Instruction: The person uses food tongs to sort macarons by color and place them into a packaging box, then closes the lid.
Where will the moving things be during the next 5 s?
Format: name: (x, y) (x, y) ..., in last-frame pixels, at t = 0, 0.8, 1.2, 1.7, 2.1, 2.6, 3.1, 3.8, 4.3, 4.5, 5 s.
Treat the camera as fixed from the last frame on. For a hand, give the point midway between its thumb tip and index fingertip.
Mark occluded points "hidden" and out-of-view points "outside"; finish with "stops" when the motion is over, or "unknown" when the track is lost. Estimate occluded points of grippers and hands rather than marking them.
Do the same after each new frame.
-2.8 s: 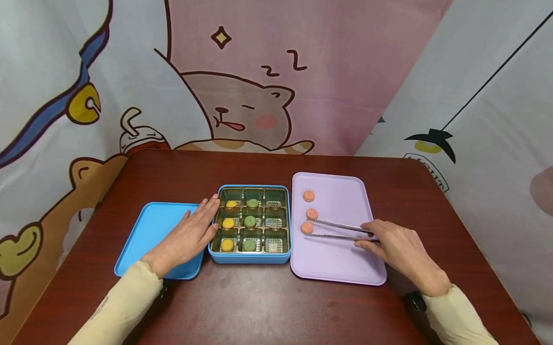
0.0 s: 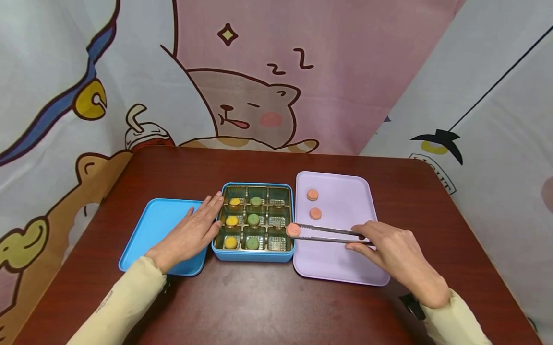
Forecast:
metal food tongs: (343, 236) (333, 239) (330, 239) (330, 240) (330, 239) (343, 231) (357, 220) stops
pink macaron: (293, 230) (282, 236) (281, 238) (280, 239) (279, 245) stops
right hand: (356, 241) (345, 243) (343, 245) (343, 245) (344, 243) (356, 236) (371, 228) stops

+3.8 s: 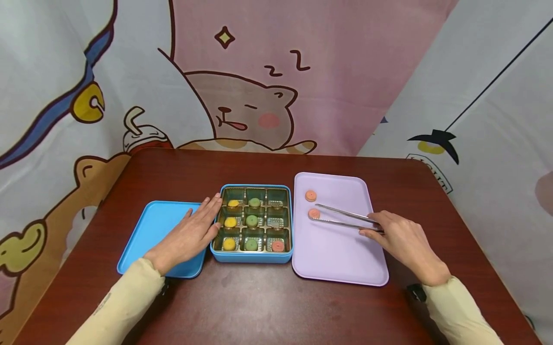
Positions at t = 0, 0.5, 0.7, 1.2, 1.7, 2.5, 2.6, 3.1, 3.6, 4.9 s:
metal food tongs: (357, 221) (356, 222) (356, 222) (357, 223) (357, 223) (352, 225) (350, 224) (338, 223) (331, 221) (324, 220)
pink macaron: (314, 214) (314, 214) (313, 214) (313, 215) (312, 214) (305, 216) (302, 215) (290, 216) (283, 216) (276, 218)
right hand: (372, 228) (369, 229) (369, 229) (369, 230) (369, 231) (365, 231) (363, 229) (350, 228) (342, 227) (336, 224)

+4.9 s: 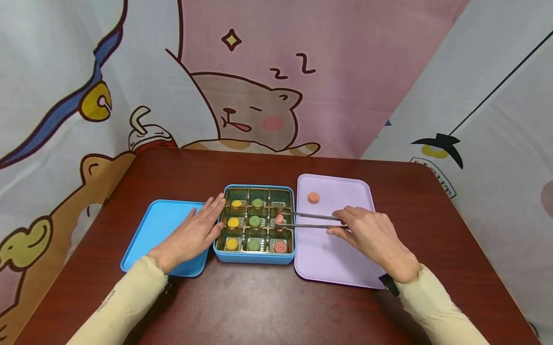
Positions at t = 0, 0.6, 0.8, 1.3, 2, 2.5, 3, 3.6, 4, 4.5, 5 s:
metal food tongs: (327, 222) (334, 219) (344, 214) (353, 208) (355, 208) (354, 207) (353, 207) (353, 208) (356, 209) (350, 209) (340, 207)
pink macaron: (314, 197) (314, 197) (314, 197) (314, 197) (314, 197) (314, 197) (314, 197) (315, 198) (315, 198) (306, 198) (295, 197)
right hand: (339, 227) (347, 224) (357, 220) (366, 216) (368, 214) (367, 214) (366, 214) (366, 215) (369, 216) (363, 217) (353, 214)

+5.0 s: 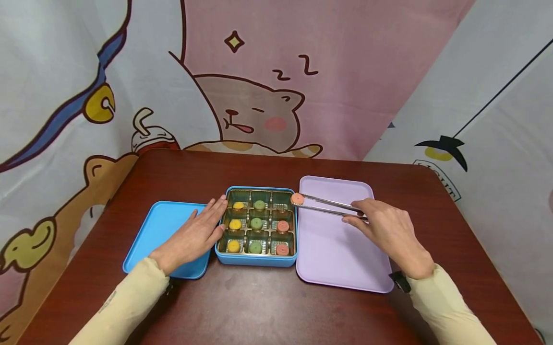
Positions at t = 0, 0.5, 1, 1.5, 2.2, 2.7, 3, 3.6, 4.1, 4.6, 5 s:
metal food tongs: (342, 210) (338, 209) (332, 207) (328, 206) (326, 206) (332, 207) (336, 208) (362, 211) (395, 218) (421, 227) (432, 237)
pink macaron: (297, 199) (293, 198) (287, 198) (285, 199) (282, 202) (282, 207) stops
right hand: (356, 217) (351, 215) (345, 212) (340, 212) (338, 212) (344, 214) (349, 214) (377, 220) (410, 227) (432, 235) (443, 242)

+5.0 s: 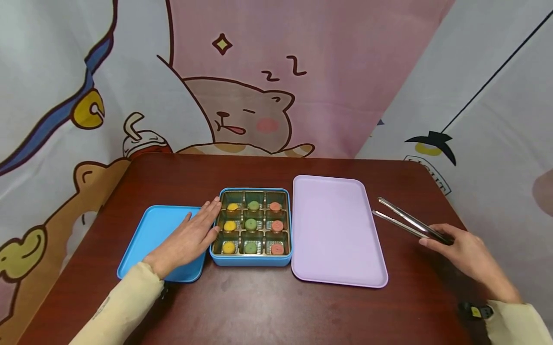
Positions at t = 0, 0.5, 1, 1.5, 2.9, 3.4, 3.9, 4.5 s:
metal food tongs: (423, 231) (425, 239) (429, 241) stops
right hand: (434, 236) (437, 241) (440, 245) (440, 241) (306, 231) (297, 237) (294, 241) unknown

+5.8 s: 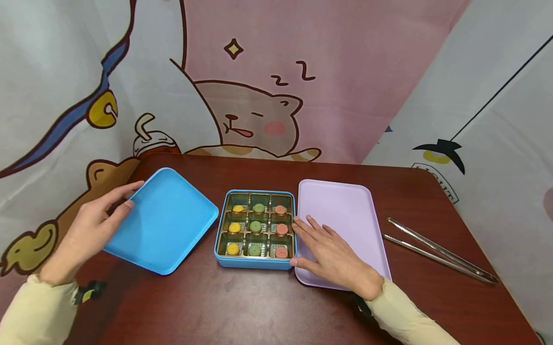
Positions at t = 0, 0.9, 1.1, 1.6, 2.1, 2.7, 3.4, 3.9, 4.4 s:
blue square box lid: (161, 221) (208, 177) (224, 172) (260, 165) (270, 167) (268, 165) (274, 170) (270, 187) (266, 199)
left hand: (141, 192) (177, 155) (189, 150) (228, 147) (238, 148) (233, 157) (223, 173) (223, 185) (232, 196)

